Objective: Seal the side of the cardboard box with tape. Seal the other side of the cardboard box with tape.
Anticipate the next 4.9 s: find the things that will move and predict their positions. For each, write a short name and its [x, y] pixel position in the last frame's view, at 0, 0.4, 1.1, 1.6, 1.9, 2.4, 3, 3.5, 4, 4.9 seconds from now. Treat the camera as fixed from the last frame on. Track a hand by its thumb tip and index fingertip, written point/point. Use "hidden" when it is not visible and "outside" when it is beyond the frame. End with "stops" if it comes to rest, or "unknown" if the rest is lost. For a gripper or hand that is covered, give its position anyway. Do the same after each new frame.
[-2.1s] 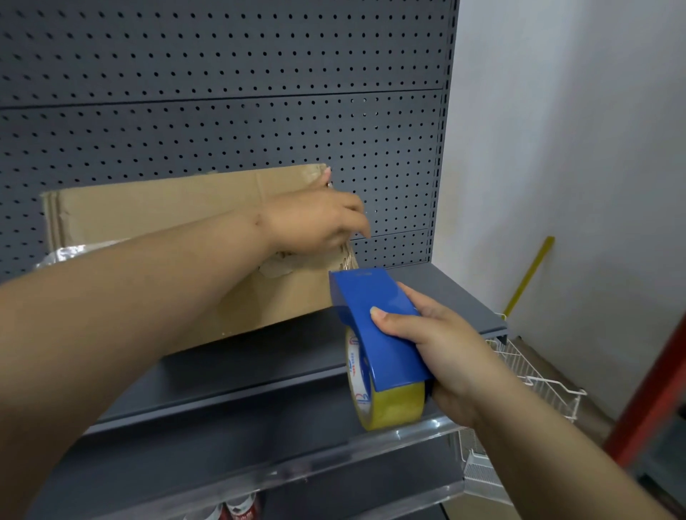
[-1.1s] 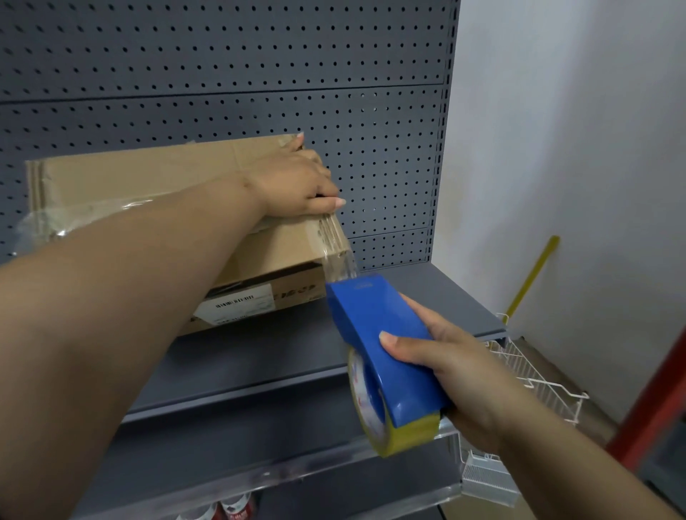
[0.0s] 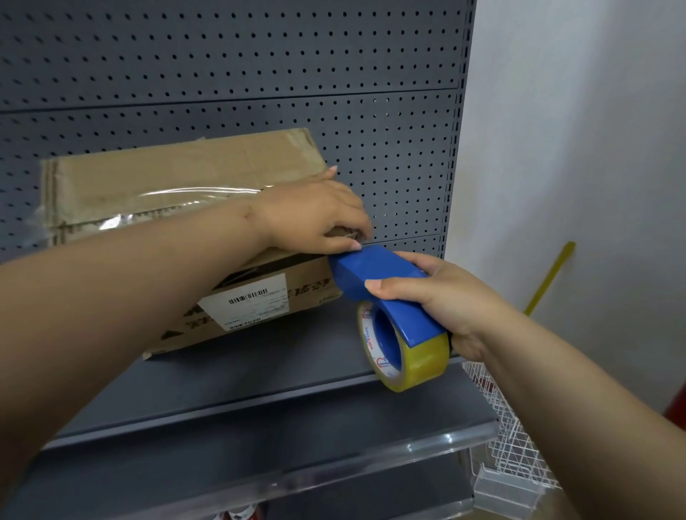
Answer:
brown cardboard box: [198, 238] [201, 243] [208, 239] [227, 282] [236, 315] [231, 317] stops
blue tape dispenser with tape roll: [391, 313] [396, 318] [439, 282] [461, 250] [433, 245] [333, 225] [122, 284] [40, 326] [7, 348] outside
left hand: [362, 243]/[365, 232] [370, 238]/[381, 235] [368, 244]/[366, 244] [368, 320]/[371, 320] [354, 370]/[360, 360] [261, 385]/[287, 348] [89, 398]/[93, 380] [66, 362]/[94, 351] [58, 347]/[76, 349] outside
right hand: [363, 287]/[367, 262] [365, 294]/[366, 275] [413, 256]/[438, 243] [440, 221]/[451, 193] [414, 218]/[427, 191] [302, 214]/[329, 157] [55, 290]/[150, 199] outside/[81, 237] outside/[38, 264] unknown

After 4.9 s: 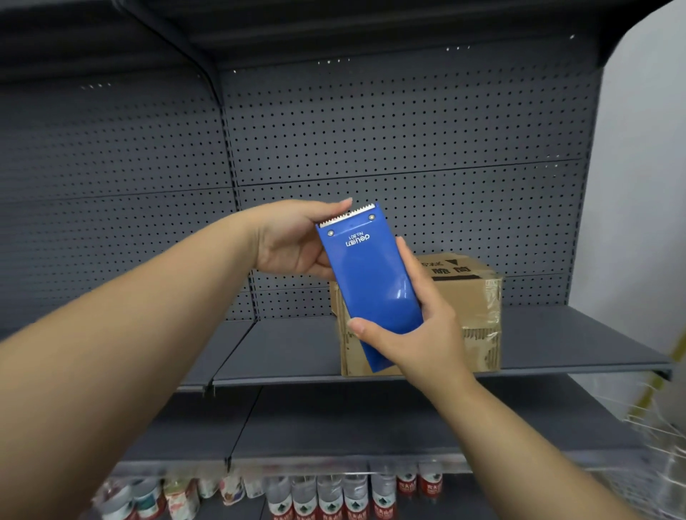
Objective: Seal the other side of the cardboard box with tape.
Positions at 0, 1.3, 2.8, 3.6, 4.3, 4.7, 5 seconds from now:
blue tape dispenser with tape roll: [372, 286] hidden [499, 494] [338, 350] [339, 357] [342, 358] [336, 357]
left hand: [353, 204]/[371, 236] [556, 308]/[604, 304] [399, 244]/[399, 239] [342, 250]/[339, 248] [341, 275]/[335, 267] [354, 279]/[338, 284] [359, 287]/[361, 266]

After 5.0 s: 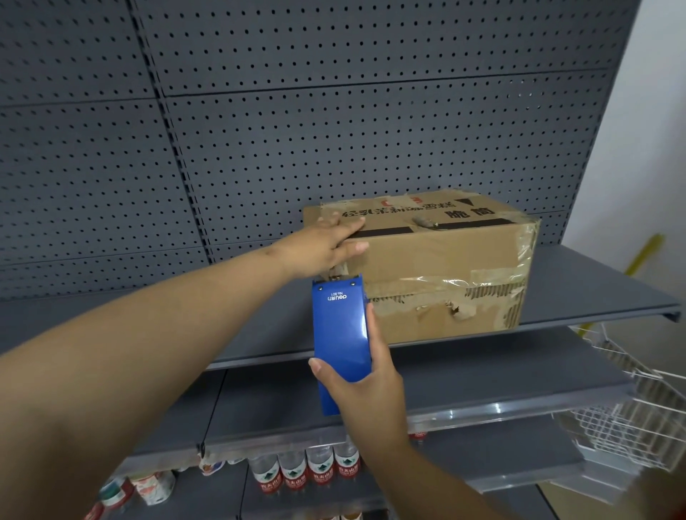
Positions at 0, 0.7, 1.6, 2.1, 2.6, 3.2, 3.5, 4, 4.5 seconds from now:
brown cardboard box: [427, 266] [451, 245] [460, 248] [461, 246] [462, 245] [465, 245] [472, 242] [478, 242] [478, 236]
blue tape dispenser with tape roll: [341, 340] [365, 269] [377, 282] [376, 289] [377, 301] [377, 299] [385, 295] [391, 297] [396, 292]
left hand: [362, 245]/[361, 217] [398, 183]/[383, 196] [406, 186]/[393, 194] [407, 186]/[396, 194] [402, 183]/[386, 194] [401, 172]/[370, 167] [416, 177]/[381, 160] [426, 179]/[394, 179] [428, 175]/[389, 193]
right hand: [312, 361]/[370, 299] [352, 257]/[393, 214] [366, 260]/[405, 226] [366, 272]/[406, 234] [365, 279]/[395, 249] [364, 279]/[396, 246] [372, 273]/[405, 240] [381, 275]/[416, 242] [386, 274]/[422, 238]

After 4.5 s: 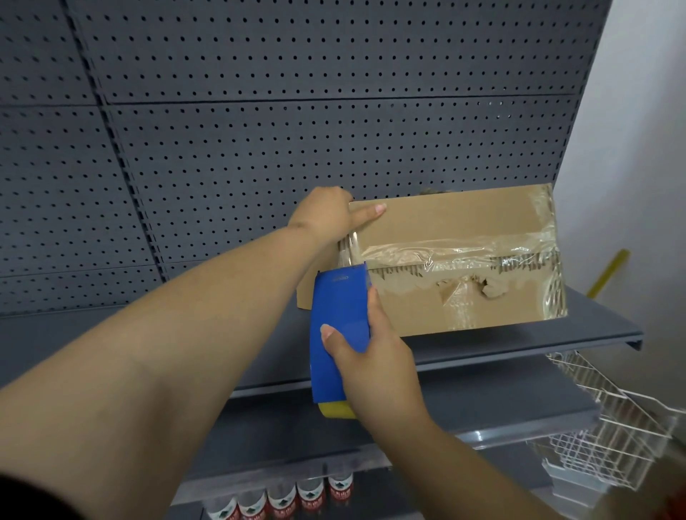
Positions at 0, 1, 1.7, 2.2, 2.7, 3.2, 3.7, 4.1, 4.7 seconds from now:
brown cardboard box: [439, 263] [430, 259] [441, 250] [443, 287] [448, 264] [453, 241] [454, 232] [439, 243] [435, 283]
blue tape dispenser with tape roll: [340, 338] [326, 376] [325, 357] [333, 383] [352, 372] [375, 333] [365, 318] [323, 321] [303, 339]
left hand: [383, 202]/[342, 220] [344, 177]/[324, 204] [354, 168]/[331, 186] [376, 204]/[344, 219] [377, 180]/[353, 203] [376, 167]/[355, 193] [381, 160]/[359, 186] [373, 176]/[372, 194] [376, 235]/[388, 212]
right hand: [328, 319]/[371, 275] [315, 352]/[361, 304] [311, 338]/[361, 296] [320, 360]/[364, 323] [338, 346]/[381, 307] [360, 302]/[391, 261] [350, 292]/[386, 247] [309, 297]/[353, 257] [291, 315]/[337, 279]

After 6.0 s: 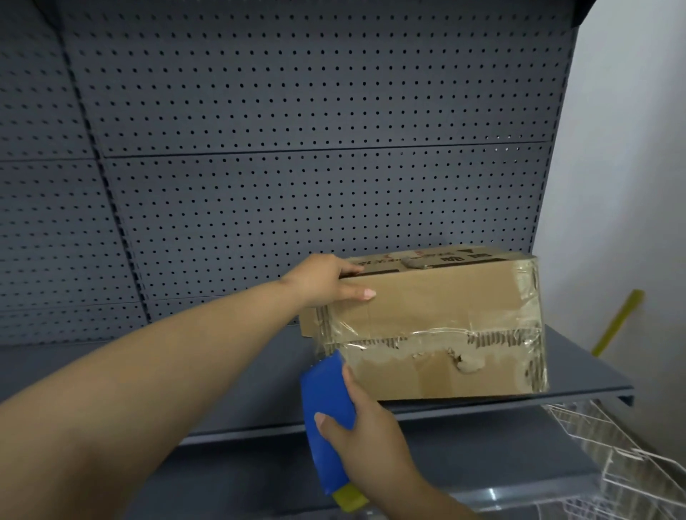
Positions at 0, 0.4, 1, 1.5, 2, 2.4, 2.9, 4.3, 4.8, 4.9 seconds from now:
brown cardboard box: [427, 322] [436, 340] [431, 344] [427, 352] [430, 339] [443, 336] [431, 337] [435, 305] [447, 289] [446, 283]
blue tape dispenser with tape roll: [330, 427] [321, 431] [313, 446] [303, 458] [315, 429] [329, 430] [315, 447] [344, 414] [354, 388] [352, 375]
left hand: [375, 293]/[365, 265] [348, 293]/[364, 266] [328, 310]/[340, 278] [353, 287]/[342, 278] [404, 279]/[407, 272] [413, 321]/[408, 270] [389, 315]/[394, 272] [383, 272]/[401, 235] [390, 256]/[407, 225] [390, 255]/[406, 224]
right hand: [317, 407]/[347, 354] [311, 412]/[345, 360] [304, 425]/[341, 375] [291, 444]/[333, 393] [299, 426]/[338, 376] [319, 419]/[356, 372] [308, 429]/[346, 380] [332, 395]/[373, 349] [341, 365]/[378, 323] [342, 349]/[378, 309]

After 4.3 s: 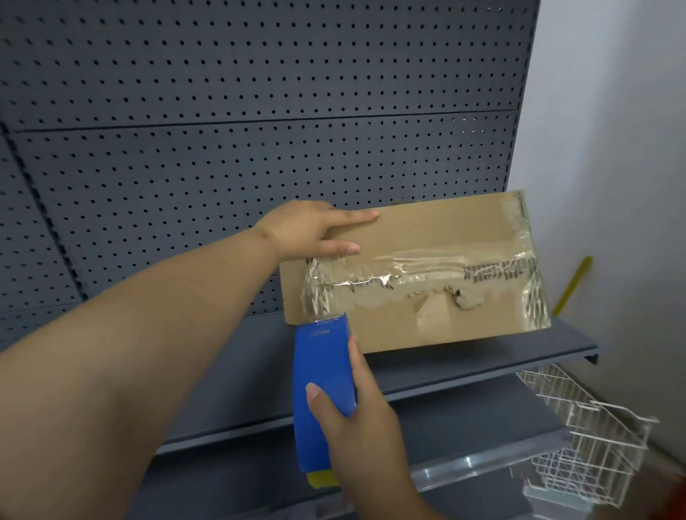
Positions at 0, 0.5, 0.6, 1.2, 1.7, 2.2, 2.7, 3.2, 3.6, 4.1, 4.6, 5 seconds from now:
brown cardboard box: [416, 274] [427, 257] [426, 251] [424, 245] [425, 240] [424, 244] [425, 242] [427, 240] [429, 242] [427, 247] [429, 245] [432, 245]
blue tape dispenser with tape roll: [324, 397] [334, 368] [330, 355] [321, 346] [324, 365] [322, 390] [323, 382] [318, 394] [317, 396] [323, 401] [327, 395] [336, 400]
left hand: [359, 242]/[377, 201] [366, 226]/[383, 191] [366, 224]/[381, 190] [375, 236]/[369, 182] [374, 230]/[368, 178] [373, 235]/[365, 183] [371, 223]/[317, 189] [383, 216]/[319, 180] [384, 218]/[320, 182] [388, 222]/[326, 183] [388, 224]/[386, 186] [396, 230]/[394, 191]
right hand: [309, 379]/[352, 325] [318, 345]/[356, 297] [317, 328]/[355, 283] [308, 318]/[345, 274] [311, 348]/[354, 294] [301, 381]/[354, 327] [297, 375]/[346, 320] [306, 373]/[356, 326] [307, 358]/[350, 322] [317, 357]/[351, 325] [323, 350]/[363, 320] [327, 359]/[365, 327]

